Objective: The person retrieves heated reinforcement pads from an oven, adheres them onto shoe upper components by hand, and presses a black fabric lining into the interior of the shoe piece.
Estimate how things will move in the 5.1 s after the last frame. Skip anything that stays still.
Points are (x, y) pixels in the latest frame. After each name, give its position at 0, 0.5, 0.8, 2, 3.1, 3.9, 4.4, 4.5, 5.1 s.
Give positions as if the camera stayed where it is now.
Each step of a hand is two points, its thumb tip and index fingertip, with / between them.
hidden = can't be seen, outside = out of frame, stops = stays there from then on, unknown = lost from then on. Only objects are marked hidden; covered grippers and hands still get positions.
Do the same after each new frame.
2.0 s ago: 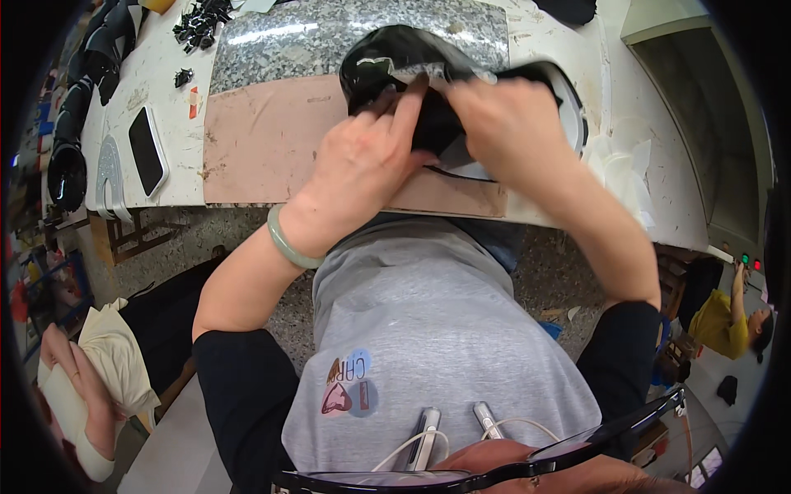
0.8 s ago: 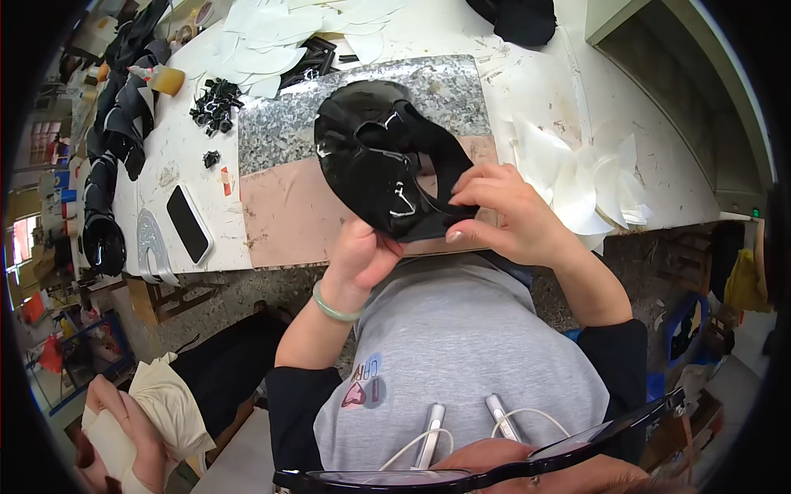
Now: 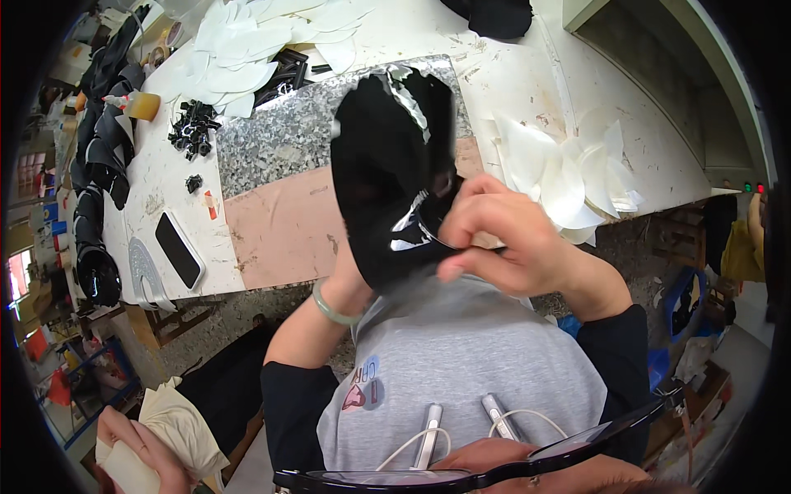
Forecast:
glossy black shoe upper with fabric lining: (393, 179) (362, 180) (363, 200) (382, 233) (394, 238) (388, 182) (404, 212) (380, 205) (360, 136)
left hand: (423, 219)/(423, 188) (390, 209)/(389, 180) (369, 239)/(390, 214) (366, 255)/(392, 230) (375, 286)/(388, 229) (396, 262)/(395, 226) (365, 264)/(386, 227) (364, 254)/(380, 222) (345, 207)/(353, 166)
right hand: (443, 277)/(465, 249) (440, 272)/(429, 246) (433, 267)/(429, 214) (466, 281)/(467, 265) (460, 278)/(476, 269) (453, 228)/(450, 210) (488, 249)/(468, 247) (480, 237)/(458, 216) (438, 155)/(435, 136)

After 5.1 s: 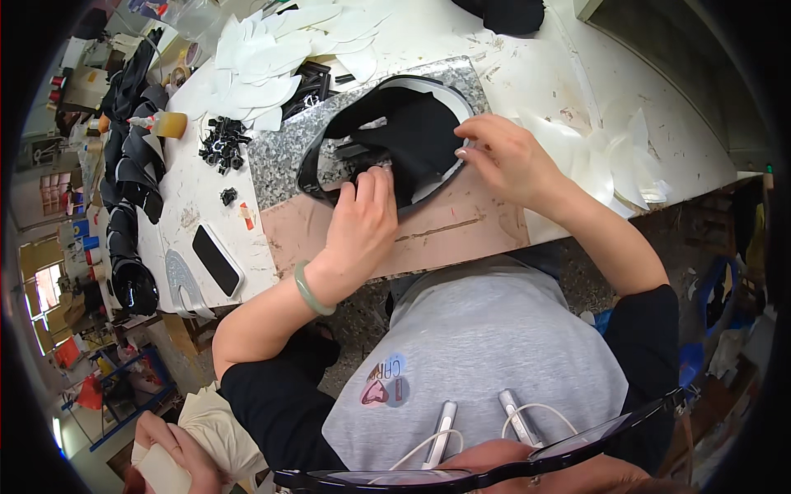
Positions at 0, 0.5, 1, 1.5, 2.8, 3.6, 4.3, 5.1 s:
glossy black shoe upper with fabric lining: (389, 142) (385, 143) (385, 155) (388, 160) (410, 199) (444, 201) stops
left hand: (380, 211)/(385, 171) (426, 236)/(401, 193) (430, 237)/(417, 211) (462, 271)/(454, 225) (390, 160)/(401, 130) (374, 206)/(401, 184) (407, 187)/(395, 168) (409, 199)/(408, 169)
right hand: (466, 155)/(462, 137) (443, 157)/(428, 138) (423, 191)/(436, 183) (353, 76)/(358, 73) (470, 169)/(467, 148) (511, 196)/(483, 172) (489, 180)/(492, 165) (482, 207)/(467, 194)

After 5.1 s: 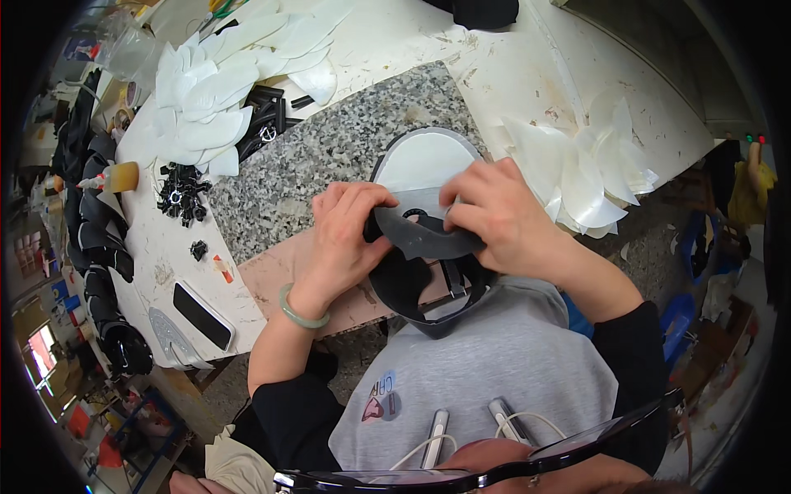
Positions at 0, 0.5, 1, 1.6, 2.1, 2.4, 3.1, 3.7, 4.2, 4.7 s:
glossy black shoe upper with fabric lining: (430, 232) (437, 230) (435, 230) (439, 229) (439, 217) (440, 216) (440, 215) (441, 214) (437, 220) (439, 204)
left hand: (395, 231)/(391, 202) (403, 238)/(393, 208) (403, 237)/(384, 204) (405, 237)/(376, 222) (402, 224)/(376, 207) (397, 216)/(375, 204) (391, 211)/(376, 203) (389, 207)/(385, 193) (393, 196)/(396, 148) (392, 199)/(365, 131)
right hand: (475, 232)/(459, 223) (455, 228)/(454, 213) (456, 208)/(459, 196) (459, 197)/(457, 201) (471, 194)/(479, 157) (472, 181)/(483, 149) (473, 177)/(484, 146) (476, 178)/(494, 141) (462, 222)/(456, 177) (417, 186)/(395, 131)

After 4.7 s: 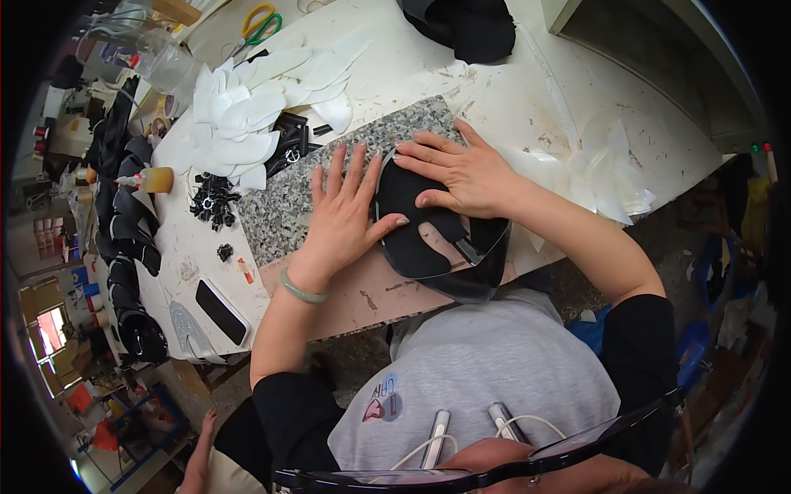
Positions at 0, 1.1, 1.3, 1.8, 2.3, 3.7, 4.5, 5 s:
glossy black shoe upper with fabric lining: (439, 222) (414, 185) (427, 213) (422, 235) (417, 248) (317, 233) (346, 240) (380, 211)
left hand: (397, 217)/(375, 156) (395, 233)/(378, 193) (395, 248)/(404, 227) (398, 287)/(398, 246) (362, 261)/(387, 247) (245, 270)/(273, 224) (386, 322)/(365, 277) (421, 283)/(419, 263)
right hand: (419, 206)/(402, 156) (495, 165)/(444, 181) (473, 219)/(453, 206) (473, 233)/(452, 217) (474, 217)/(450, 209) (396, 262)/(372, 239) (426, 295)/(431, 277) (447, 262)/(453, 251)

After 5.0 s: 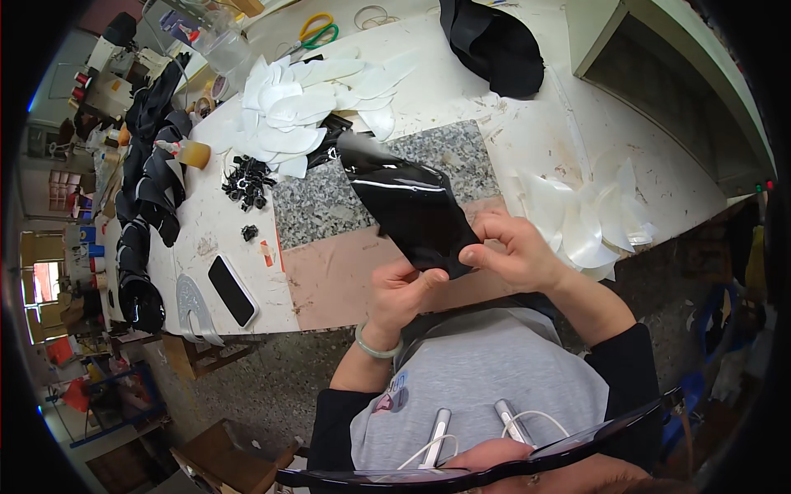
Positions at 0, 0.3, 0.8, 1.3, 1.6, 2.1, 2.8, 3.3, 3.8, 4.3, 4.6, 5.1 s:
glossy black shoe upper with fabric lining: (413, 210) (410, 199) (427, 174) (416, 160) (404, 188) (353, 137) (421, 208) (416, 204) (413, 231) (411, 209) (412, 246) (423, 274)
left hand: (440, 279)/(440, 263) (428, 267)/(430, 250) (394, 173)/(400, 172) (424, 191)/(423, 168) (401, 203)/(405, 191) (387, 230)/(393, 213) (394, 261)/(390, 232) (392, 260)/(383, 225) (395, 261)/(384, 237) (389, 255)/(382, 239) (369, 278)/(379, 263) (389, 310)/(390, 263)
right hand: (467, 262)/(472, 254) (462, 248)/(456, 240) (465, 170)/(453, 154) (449, 230)/(440, 184) (440, 265)/(442, 232) (475, 294)/(455, 264) (427, 252)/(416, 244) (420, 238)/(411, 230) (409, 249)/(390, 232) (399, 239)/(383, 222) (426, 274)/(402, 248) (439, 301)/(414, 279)

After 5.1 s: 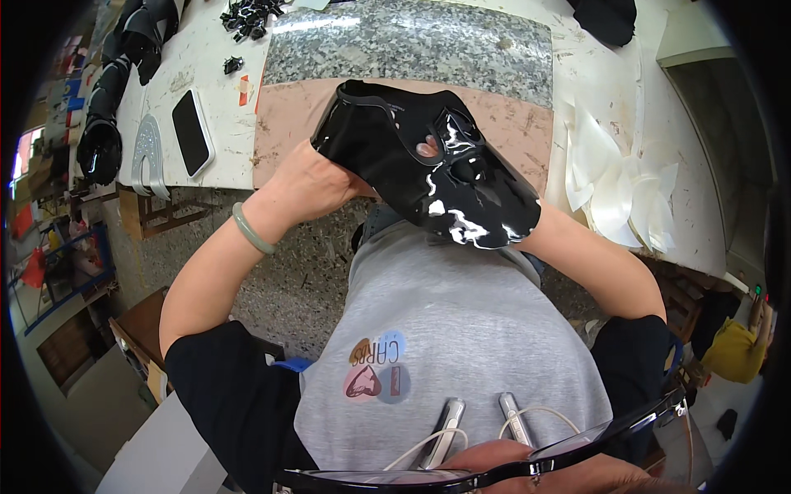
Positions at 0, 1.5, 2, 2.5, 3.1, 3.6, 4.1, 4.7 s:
glossy black shoe upper with fabric lining: (426, 161) (379, 72) (400, 120) (413, 134) outside (489, 23) (443, 40) (427, 124)
left hand: (367, 191)/(391, 135) (356, 173)/(362, 159) (391, 229)/(393, 215) (371, 190)/(378, 188) (474, 104)/(482, 71) (480, 89)/(488, 59) (359, 62)/(434, 52) (374, 84)/(393, 83)
right hand: (434, 199)/(414, 161) (393, 175)/(404, 163) (435, 236)/(445, 220) (461, 239)/(475, 224) outside (556, 74)/(514, 55) (464, 228)/(488, 206) (463, 252)/(462, 198)

